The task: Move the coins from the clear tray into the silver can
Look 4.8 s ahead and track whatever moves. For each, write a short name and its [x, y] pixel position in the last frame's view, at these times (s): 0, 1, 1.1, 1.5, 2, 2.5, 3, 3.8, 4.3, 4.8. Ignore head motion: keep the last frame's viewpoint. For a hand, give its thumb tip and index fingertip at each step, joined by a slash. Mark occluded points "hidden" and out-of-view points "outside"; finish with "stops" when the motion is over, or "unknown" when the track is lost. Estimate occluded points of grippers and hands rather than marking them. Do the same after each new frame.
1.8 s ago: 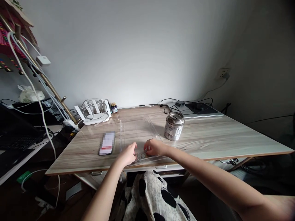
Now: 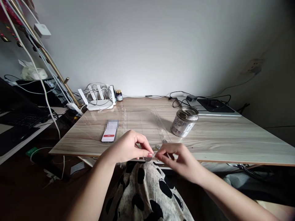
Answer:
silver coin: [153, 156] [195, 109] [191, 110] hidden hidden hidden hidden hidden hidden hidden
silver coin: hidden hidden hidden [159, 148] [157, 147] [156, 146] [187, 111] hidden hidden hidden
silver coin: hidden hidden hidden hidden hidden hidden [142, 146] [142, 143] [141, 140] [153, 132]
silver coin: hidden hidden hidden hidden hidden hidden hidden [160, 146] [188, 110] hidden
left hand: [152, 155]/[152, 155] [138, 143]/[138, 140] [135, 144]/[135, 143] [139, 147]/[140, 144] [138, 151]/[140, 153] [138, 151]/[140, 151] [140, 150]/[144, 145] [142, 145]/[143, 146] [142, 139]/[140, 140] [150, 134]/[149, 131]
right hand: [161, 154]/[157, 157] [192, 110]/[193, 112] [192, 110]/[193, 111] [169, 124]/[167, 124] [160, 150]/[157, 150] [159, 151]/[156, 150] [190, 109]/[189, 110] [162, 147]/[159, 146] [191, 109]/[188, 109] [159, 127]/[158, 128]

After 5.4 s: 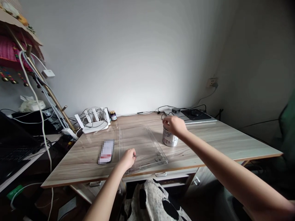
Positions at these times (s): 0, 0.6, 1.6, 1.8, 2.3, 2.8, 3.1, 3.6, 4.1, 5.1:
silver coin: hidden hidden [157, 131] [171, 121] hidden hidden hidden hidden hidden hidden
silver coin: hidden hidden hidden hidden hidden [151, 159] [171, 121] hidden hidden hidden
silver coin: hidden hidden hidden hidden hidden hidden hidden [134, 151] [165, 121] hidden
left hand: [135, 157]/[137, 156] [133, 157]/[135, 156] [149, 146]/[146, 139] [133, 150]/[135, 150] [128, 162]/[130, 160] [124, 164]/[127, 166] [126, 163]/[129, 164] [134, 151]/[133, 153] [141, 149]/[141, 147] [138, 166]/[141, 166]
right hand: [163, 127]/[163, 128] [157, 147]/[156, 148] [159, 130]/[157, 131] [171, 121]/[171, 122] [155, 150]/[152, 150] [153, 159]/[151, 159] [171, 121]/[170, 122] [157, 133]/[156, 132] [166, 124]/[166, 125] [162, 158]/[157, 161]

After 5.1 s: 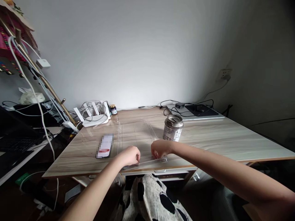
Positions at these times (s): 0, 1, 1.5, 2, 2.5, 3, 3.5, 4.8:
silver coin: hidden hidden [156, 154] [173, 117] hidden hidden hidden hidden
silver coin: hidden hidden hidden [142, 147] [142, 145] [166, 113] hidden hidden
left hand: [135, 162]/[139, 163] [122, 164]/[126, 167] [135, 142]/[134, 141] [142, 142]/[141, 143] [142, 143]/[141, 141] [144, 145]/[141, 140] [142, 143]/[139, 138] [130, 156]/[133, 154]
right hand: [161, 156]/[157, 159] [158, 158]/[159, 157] [159, 155]/[157, 156] [174, 116]/[173, 117] [144, 144]/[143, 144] [166, 117]/[164, 117] [160, 125]/[159, 123] [154, 146]/[152, 143]

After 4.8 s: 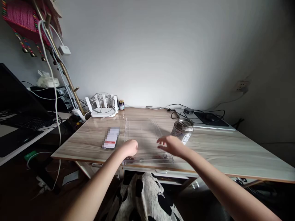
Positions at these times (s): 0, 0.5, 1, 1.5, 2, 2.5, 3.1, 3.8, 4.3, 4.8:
silver coin: hidden [141, 158] [163, 137] [185, 122] hidden hidden hidden hidden hidden hidden
silver coin: hidden hidden hidden [142, 145] [169, 131] hidden hidden hidden hidden hidden
silver coin: hidden hidden [167, 157] [167, 157] [167, 157] [167, 157] [165, 156] [187, 122] [184, 122] hidden
silver coin: hidden hidden hidden hidden hidden hidden hidden [132, 159] [134, 144] [136, 139]
left hand: [137, 152]/[139, 151] [128, 159]/[133, 160] [126, 158]/[130, 162] [142, 147]/[142, 147] [155, 148]/[155, 140] [134, 153]/[135, 156] [125, 158]/[130, 159] [128, 159]/[131, 161] [134, 146]/[135, 147] [139, 140]/[138, 139]
right hand: [162, 146]/[160, 143] [145, 162]/[142, 160] [165, 138]/[164, 138] [187, 122]/[186, 122] [171, 131]/[169, 131] [167, 140]/[165, 140] [166, 156]/[165, 156] [186, 124]/[187, 124] [187, 123]/[184, 123] [143, 142]/[143, 138]

